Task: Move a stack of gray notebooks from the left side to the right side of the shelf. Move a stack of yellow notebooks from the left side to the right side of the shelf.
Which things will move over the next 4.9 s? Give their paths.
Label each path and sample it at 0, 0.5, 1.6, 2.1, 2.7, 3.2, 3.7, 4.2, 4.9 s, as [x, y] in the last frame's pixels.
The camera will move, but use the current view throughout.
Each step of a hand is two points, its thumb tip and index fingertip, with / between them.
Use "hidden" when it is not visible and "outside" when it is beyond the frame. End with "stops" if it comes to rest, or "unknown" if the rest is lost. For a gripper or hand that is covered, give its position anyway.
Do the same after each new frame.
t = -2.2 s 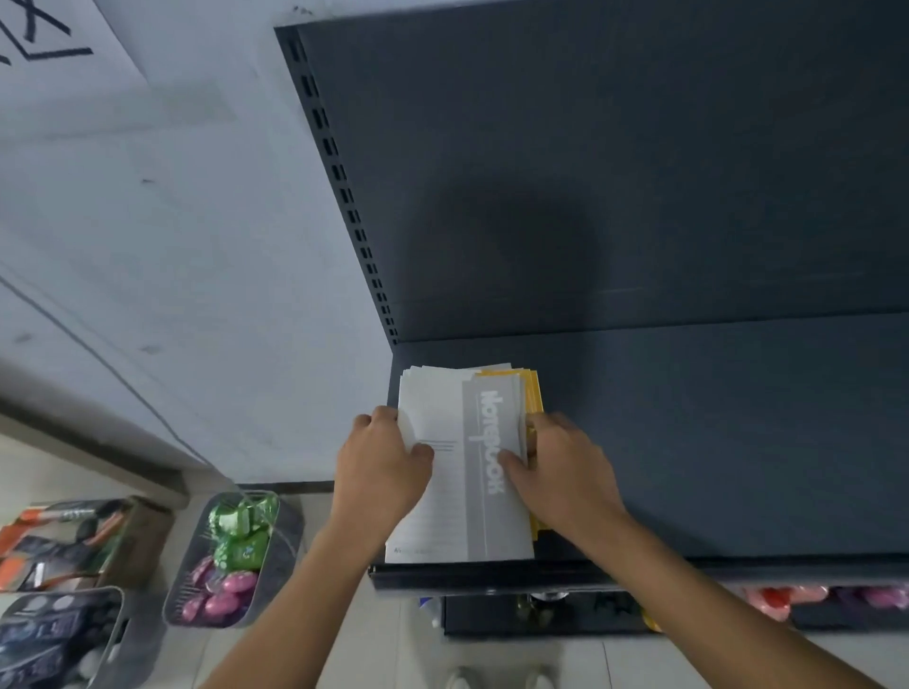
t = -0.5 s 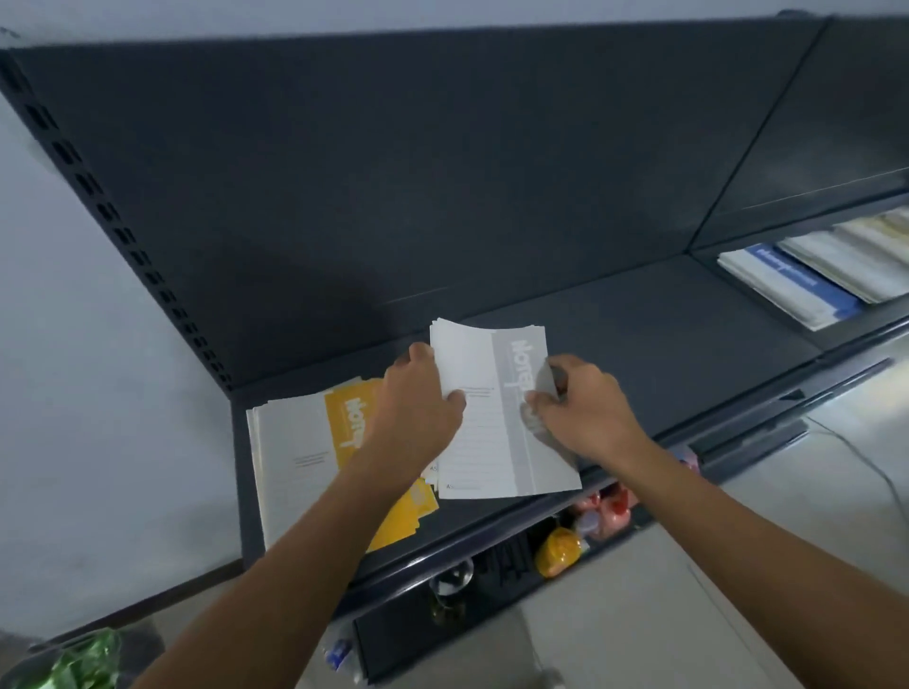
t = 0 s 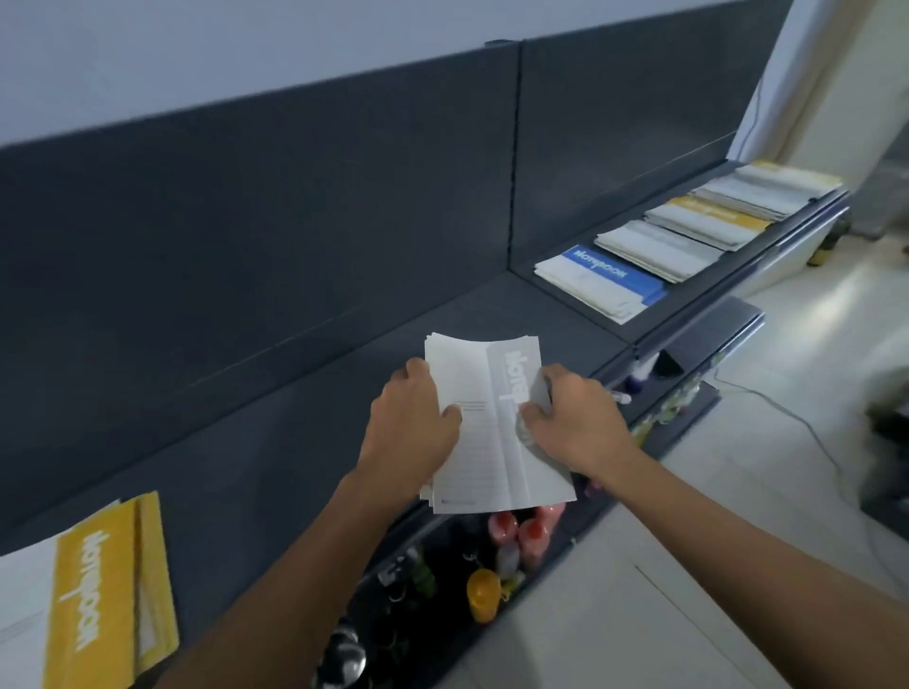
stack of gray notebooks: [493, 425] [654, 368] [775, 272] [732, 262] [662, 252] [655, 253] [664, 245] [672, 238] [672, 238]
left hand: [452, 399]/[430, 376] [633, 334]/[614, 310] [771, 239]/[751, 226] [724, 233]/[708, 226] [651, 233]/[636, 226] [641, 235]/[629, 232] [653, 224]/[643, 224] [679, 229]/[667, 229] [686, 328]/[667, 332]
right hand: [528, 402]/[541, 391] [698, 349]/[709, 344] [822, 246]/[819, 242] [763, 229]/[750, 227] [678, 223]/[666, 217] [671, 224]/[675, 221] [682, 207]/[671, 203] [701, 212]/[687, 214] [679, 292]/[652, 294]

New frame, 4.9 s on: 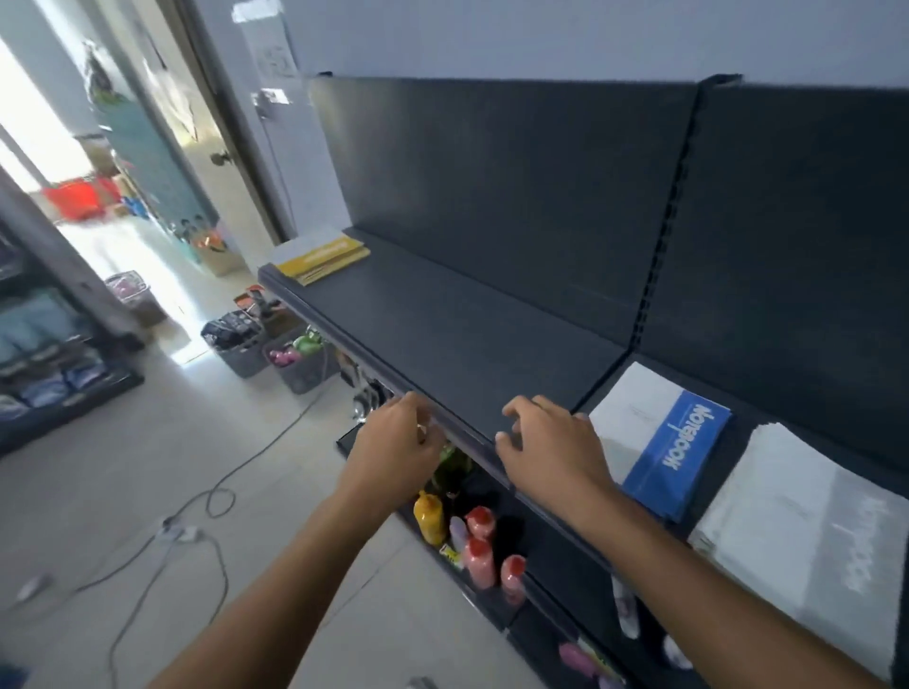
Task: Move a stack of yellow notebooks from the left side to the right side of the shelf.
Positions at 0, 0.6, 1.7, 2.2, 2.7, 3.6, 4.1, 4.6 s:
left hand: [433, 420]/[437, 412] [232, 360]/[236, 354] [244, 240]/[252, 240] [290, 228]/[298, 227] [300, 233]/[308, 227] [295, 237]/[303, 228] [294, 239]/[299, 233] [290, 221]/[292, 221]
right hand: [500, 424]/[503, 407] [286, 344]/[293, 342] [274, 246]/[280, 244] [314, 243]/[321, 241] [316, 248]/[323, 258] [312, 254]/[329, 265] [312, 257]/[317, 257] [307, 249]/[312, 253]

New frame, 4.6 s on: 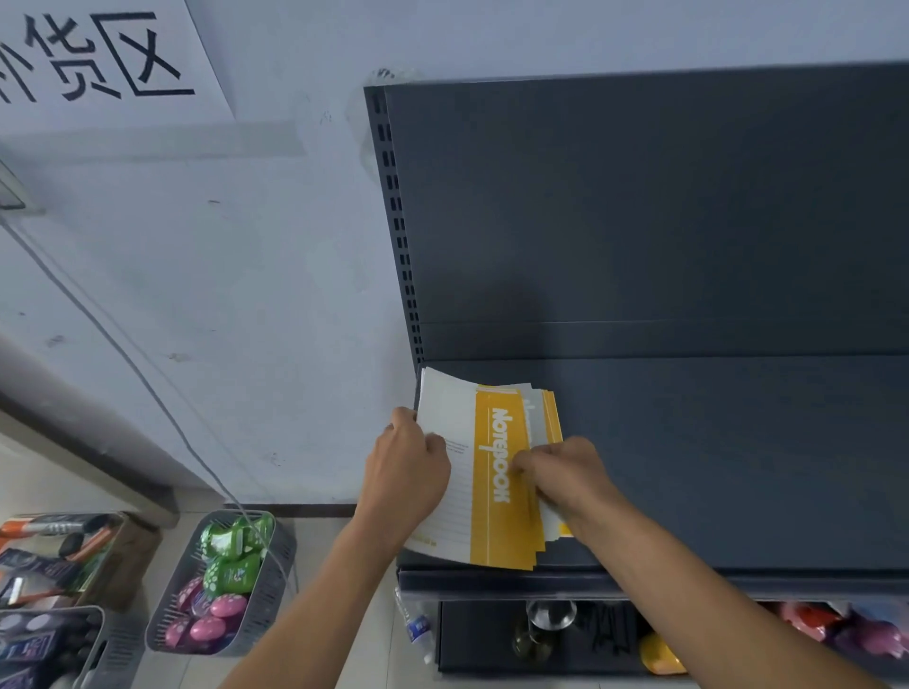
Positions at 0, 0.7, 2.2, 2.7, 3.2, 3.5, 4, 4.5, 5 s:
stack of yellow notebooks: [477, 469] [689, 477] outside outside outside outside outside outside outside
left hand: [427, 429]/[426, 427] [647, 412]/[629, 398] outside outside outside outside outside outside outside
right hand: [513, 464]/[518, 465] [738, 471]/[734, 472] outside outside outside outside outside outside outside

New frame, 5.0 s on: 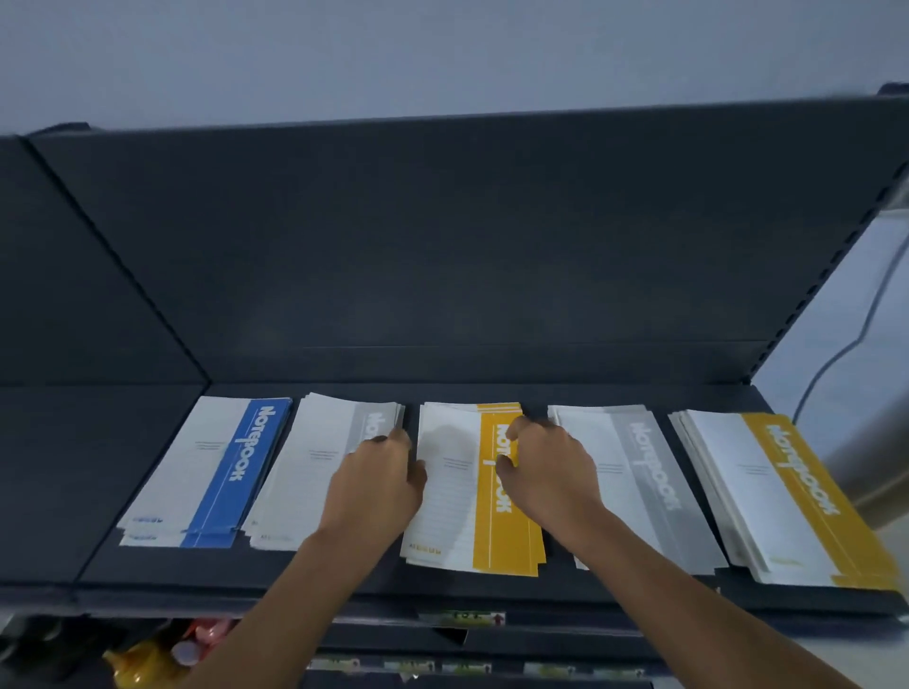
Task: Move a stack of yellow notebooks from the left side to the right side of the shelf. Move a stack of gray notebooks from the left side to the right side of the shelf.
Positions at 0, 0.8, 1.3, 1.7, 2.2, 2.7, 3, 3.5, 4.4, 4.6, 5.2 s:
stack of yellow notebooks: [472, 486] [471, 467] stops
left hand: [418, 453]/[406, 452] outside outside outside outside outside outside outside outside outside outside
right hand: [500, 446]/[510, 433] [62, 515]/[69, 499] outside outside outside outside outside outside outside outside outside

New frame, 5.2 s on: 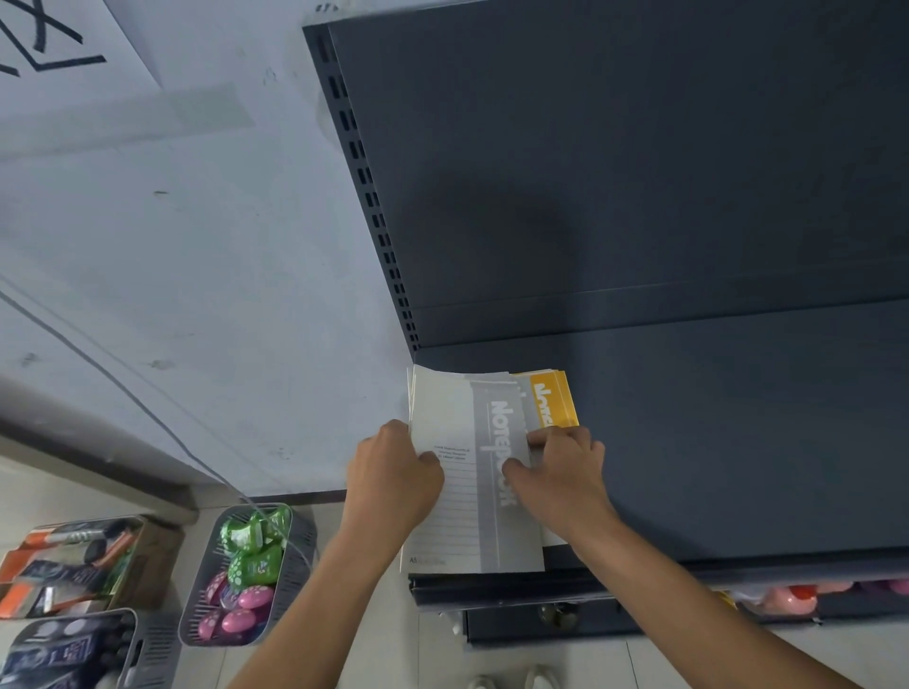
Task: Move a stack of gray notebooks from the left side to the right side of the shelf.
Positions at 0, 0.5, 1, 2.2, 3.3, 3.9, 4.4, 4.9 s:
stack of gray notebooks: [473, 470] [493, 438] [678, 460] outside outside outside outside outside
left hand: [417, 448]/[413, 455] [446, 413]/[453, 407] [633, 414]/[604, 387] outside outside outside outside outside
right hand: [509, 454]/[525, 433] [532, 420]/[546, 417] [723, 456]/[732, 478] outside outside outside outside outside

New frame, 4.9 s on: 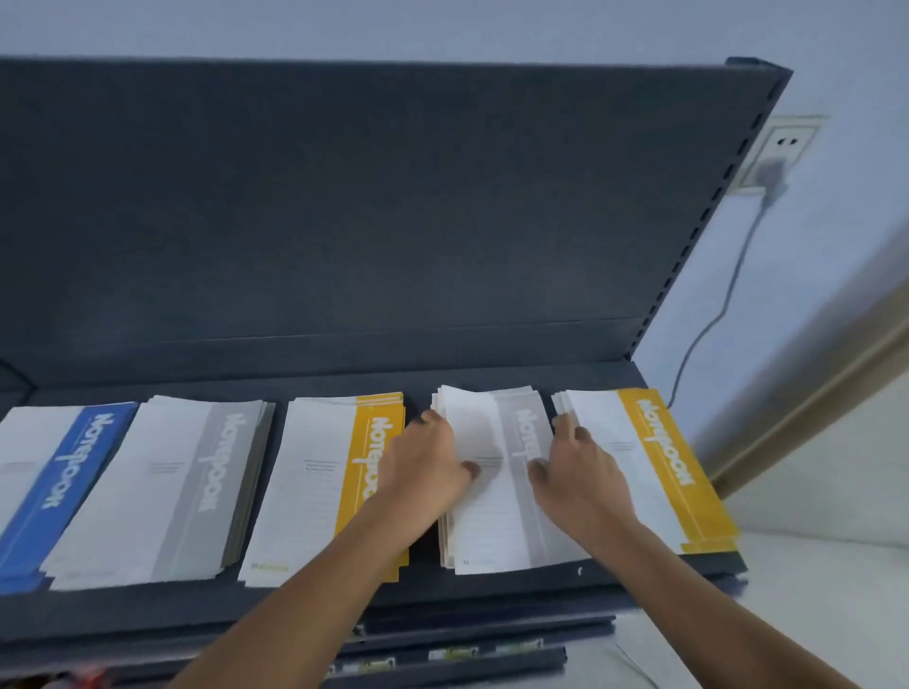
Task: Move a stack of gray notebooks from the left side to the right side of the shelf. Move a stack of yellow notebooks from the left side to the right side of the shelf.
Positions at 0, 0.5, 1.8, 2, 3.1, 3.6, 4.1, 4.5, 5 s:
left hand: [475, 459]/[435, 430] [457, 451]/[423, 420] outside outside outside outside outside outside outside
right hand: [539, 452]/[554, 434] [524, 446]/[535, 427] outside outside outside outside outside outside outside

